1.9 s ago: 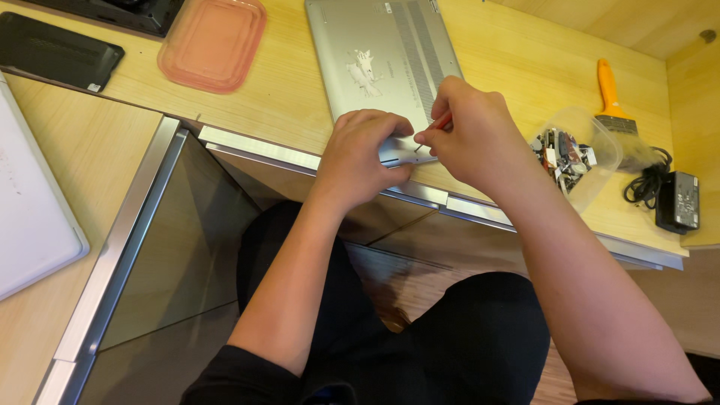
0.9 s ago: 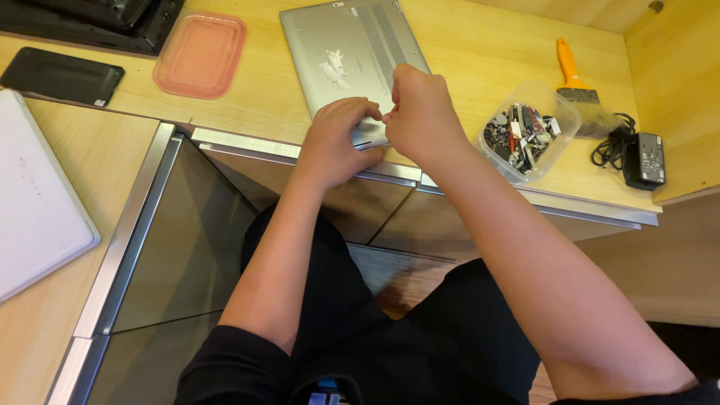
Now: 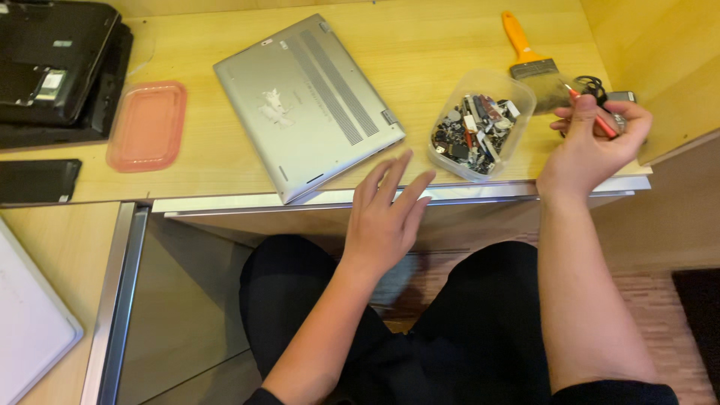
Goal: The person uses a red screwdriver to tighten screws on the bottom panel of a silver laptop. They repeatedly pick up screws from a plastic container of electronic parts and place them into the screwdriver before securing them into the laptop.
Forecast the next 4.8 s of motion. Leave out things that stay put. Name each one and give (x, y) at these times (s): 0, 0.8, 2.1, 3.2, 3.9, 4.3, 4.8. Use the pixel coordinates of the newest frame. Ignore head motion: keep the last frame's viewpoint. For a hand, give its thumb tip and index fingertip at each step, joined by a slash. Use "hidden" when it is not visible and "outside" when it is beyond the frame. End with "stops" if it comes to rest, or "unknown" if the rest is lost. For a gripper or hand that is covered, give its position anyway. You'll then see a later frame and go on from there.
red screwdriver: (596, 117) (466, 311) (459, 345) (487, 342) (522, 329) (556, 321) (542, 256)
clear plastic container of parts: (480, 127) (466, 272) (467, 301) (470, 306) (469, 310) stops
left hand: (425, 195)/(430, 175) (417, 321)/(408, 319) (406, 346)/(410, 341) (408, 356)/(414, 349) (410, 367)/(402, 304) (405, 365)/(399, 300) outside/(412, 333)
right hand: (591, 92)/(609, 109) (456, 300)/(466, 310) (453, 318)/(432, 300) (453, 308)/(455, 297) (507, 283)/(491, 262) (546, 272)/(522, 254) (528, 266)/(511, 247)

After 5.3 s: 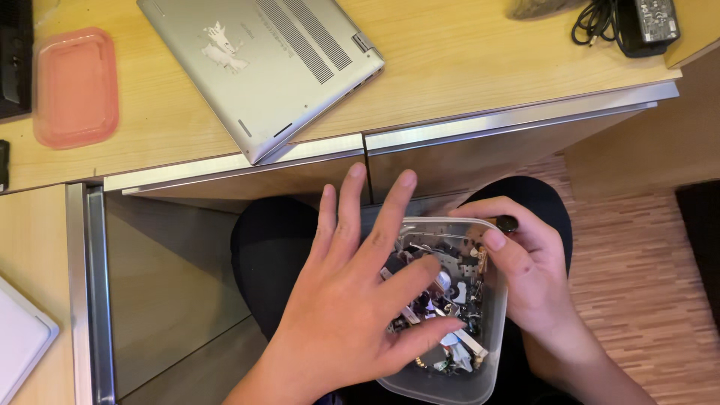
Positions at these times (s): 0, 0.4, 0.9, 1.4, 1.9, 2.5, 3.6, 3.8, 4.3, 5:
red screwdriver: (506, 224) (511, 225) (508, 226) (503, 226) (494, 226) (497, 225) (506, 179) (527, 154) (580, 91) (455, 236)
clear plastic container of parts: (441, 306) (446, 309) (447, 311) (442, 312) (440, 315) (441, 311) (434, 244) (470, 175) (496, 58) (496, 58)
tiny screw: hidden hidden hidden hidden hidden hidden hidden (342, 235) (338, 241) (390, 257)
left hand: (463, 321)/(427, 272) (444, 330)/(419, 304) (458, 371)/(455, 318) (443, 324)/(432, 283) (447, 302)/(437, 300) (466, 283)/(445, 296) (373, 255)/(366, 260) (340, 238)/(319, 247) (338, 238)/(314, 252) (367, 253)/(382, 269)
right hand: (485, 231)/(457, 217) (489, 227)/(461, 217) (486, 228)/(459, 220) (481, 232)/(457, 219) (475, 233)/(455, 213) (474, 230)/(451, 215) (494, 181)/(469, 178) (554, 141)/(523, 136) (571, 61)/(566, 88) (402, 261)/(395, 256)

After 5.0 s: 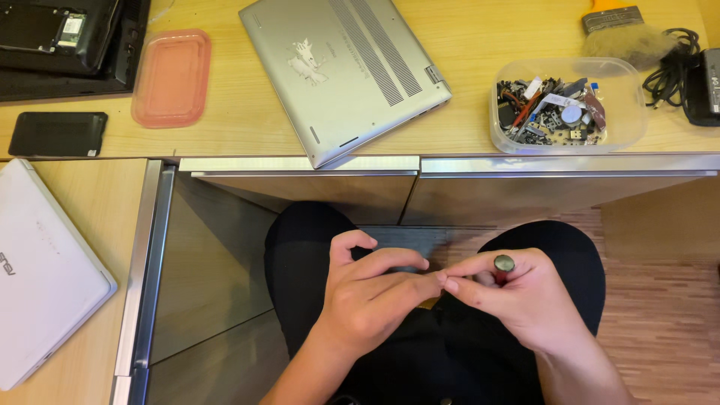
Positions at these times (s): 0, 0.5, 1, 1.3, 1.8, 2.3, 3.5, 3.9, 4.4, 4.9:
silver laptop: (343, 70) (343, 67) (321, 60) (318, 60) (336, 66) (330, 67) (323, 70) stops
red screwdriver: (503, 268) (614, 192) (547, 154) (512, 103) (509, 53) (405, 81) (406, 79) (401, 54) (399, 60) (394, 66)
clear plastic container of parts: (565, 107) (565, 107) (546, 82) (502, 38) (511, 11) stops
tiny screw: (441, 277) hidden hidden hidden hidden hidden hidden (363, 103) stops
left hand: (427, 268)/(438, 285) (469, 111)/(437, 58) (390, 148)/(373, 89) (363, 146)/(346, 112) (338, 166)/(337, 134) (339, 158)/(329, 136) (332, 157)/(325, 138) (331, 156)/(334, 138) stops
right hand: (446, 283)/(440, 277) (605, 174)/(598, 175) (544, 142)/(552, 135) (500, 85)/(498, 80) (474, 42)/(477, 44) (387, 102)/(385, 95) (385, 96)/(400, 100) (400, 44)/(400, 53) (399, 48)/(399, 58) (369, 85)/(383, 33)

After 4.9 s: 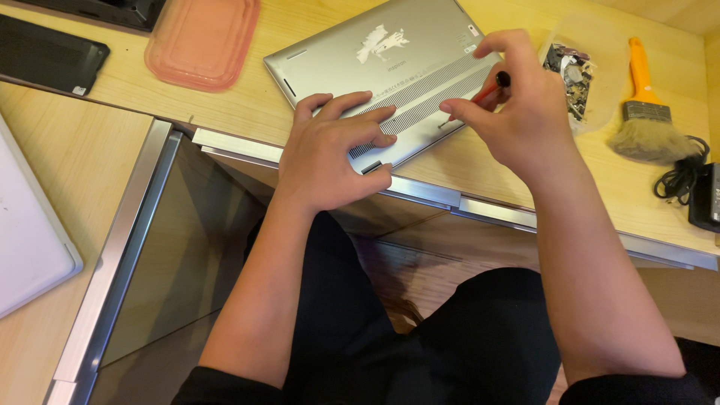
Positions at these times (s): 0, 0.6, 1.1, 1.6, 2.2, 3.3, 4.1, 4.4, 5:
silver laptop: (388, 77) (389, 76) (392, 74) (401, 72) (416, 74) (418, 79) (433, 72) (439, 66) (407, 72)
red screwdriver: (478, 98) (464, 101) (461, 110) (457, 100) hidden (565, 130) (660, 188) stops
left hand: (386, 171)/(390, 153) (388, 168)/(389, 152) (388, 167)/(390, 152) (393, 166)/(393, 149) (396, 164)/(398, 142) (400, 172)/(399, 144) (444, 140)/(455, 121) (422, 146)/(433, 126) (507, 148)/(509, 111)
right hand: (442, 108)/(479, 62) (454, 112)/(451, 108) (457, 94)/(456, 72) (435, 114)/(454, 74) (445, 104)/(457, 85) (530, 117)/(544, 109) (650, 164)/(677, 169) (649, 164)/(677, 173) (652, 162)/(670, 174)

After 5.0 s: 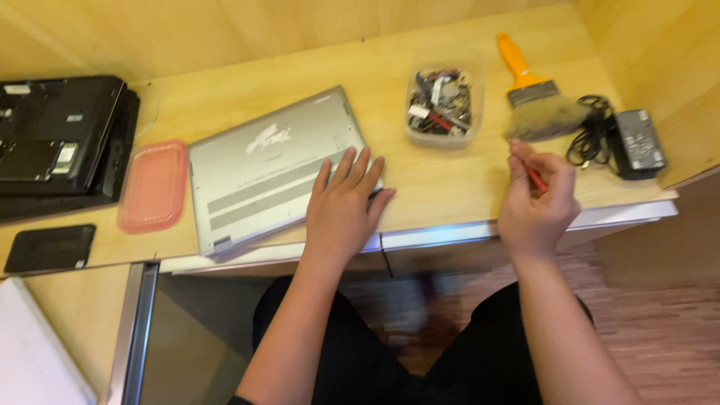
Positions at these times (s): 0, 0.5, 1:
left hand: (392, 190)/(382, 160) (392, 188)/(390, 176) (385, 199)/(391, 180)

